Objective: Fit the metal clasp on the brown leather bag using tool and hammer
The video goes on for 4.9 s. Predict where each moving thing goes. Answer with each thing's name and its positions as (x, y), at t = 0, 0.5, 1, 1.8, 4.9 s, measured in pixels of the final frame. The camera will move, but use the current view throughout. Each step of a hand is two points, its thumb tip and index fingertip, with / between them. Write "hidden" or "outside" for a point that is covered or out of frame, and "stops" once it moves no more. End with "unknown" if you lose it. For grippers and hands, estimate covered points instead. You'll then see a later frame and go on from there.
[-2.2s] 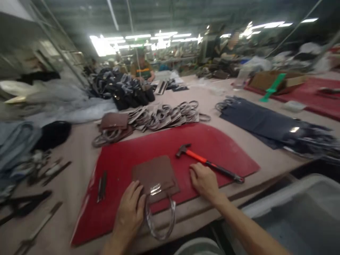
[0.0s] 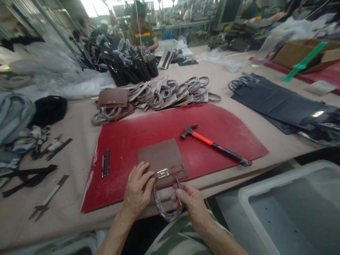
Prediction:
brown leather bag panel with clasp and handle: (162, 165) (159, 164) (163, 175) (165, 182) hidden
left hand: (151, 178)/(154, 173) (141, 171)/(132, 162) (148, 173)/(143, 169) (143, 183)/(145, 179) unknown
right hand: (176, 188)/(174, 189) (175, 194)/(174, 191) (183, 188)/(177, 189) (186, 200)/(179, 201) unknown

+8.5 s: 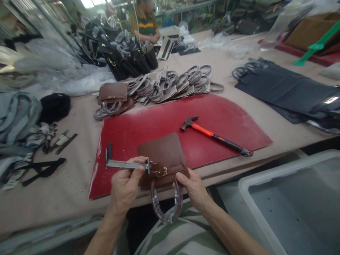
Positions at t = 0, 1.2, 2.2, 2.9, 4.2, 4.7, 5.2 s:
brown leather bag panel with clasp and handle: (163, 161) (162, 167) (158, 168) (158, 170) stops
flat metal pronged punch tool: (129, 165) (153, 159) (149, 159) (148, 161) (151, 160) stops
left hand: (142, 165)/(143, 161) (163, 160)/(163, 161) (159, 160)/(160, 160) (155, 161)/(157, 162) (161, 162)/(161, 163) (161, 159)/(161, 162) (164, 162)/(163, 163)
right hand: (177, 172)/(174, 176) (176, 178)/(171, 182) (172, 180)/(168, 181) (173, 184)/(168, 180) (172, 181)/(168, 181) (172, 184)/(171, 186) (174, 183)/(172, 188)

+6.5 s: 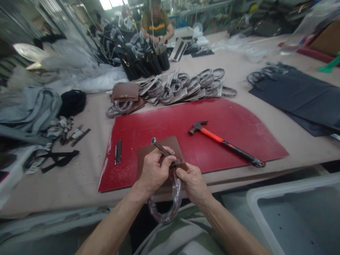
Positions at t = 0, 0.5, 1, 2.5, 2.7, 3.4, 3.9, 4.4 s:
claw hammer with orange and black handle: (223, 142) (223, 142) (224, 143) hidden (227, 153) (221, 150) stops
flat metal pronged punch tool: (164, 151) (171, 160) (173, 158) (174, 158) (176, 157) (177, 158) (138, 150) (138, 164)
left hand: (171, 156)/(173, 155) (176, 163)/(175, 161) (177, 163)/(177, 162) (177, 164)/(178, 165) (177, 164)/(178, 164) (178, 163)/(180, 164) (148, 151)/(150, 151) (146, 165)/(149, 163)
right hand: (176, 170)/(174, 171) (182, 177)/(181, 180) (227, 152)/(227, 146) unknown

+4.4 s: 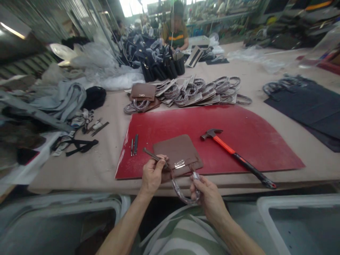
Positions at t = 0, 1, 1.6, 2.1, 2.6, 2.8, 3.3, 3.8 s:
brown leather bag panel with clasp and handle: (177, 158) (192, 163) (192, 162) (189, 161) (188, 163) (187, 165) stops
flat metal pronged punch tool: (156, 157) (159, 156) (155, 163) (156, 166) (156, 167) (155, 166) (155, 168) (160, 173)
left hand: (164, 158)/(165, 158) (167, 158)/(169, 158) (165, 167)/(167, 166) (166, 169)/(168, 168) (164, 169)/(167, 169) (164, 169)/(166, 169) (166, 171)/(167, 171) (170, 176)/(170, 174)
right hand: (193, 178)/(191, 179) (179, 180)/(175, 182) (184, 191)/(179, 190) (181, 188)/(175, 184) (180, 188)/(180, 200) (183, 187)/(181, 203) (184, 186)/(178, 196) (181, 186)/(178, 199)

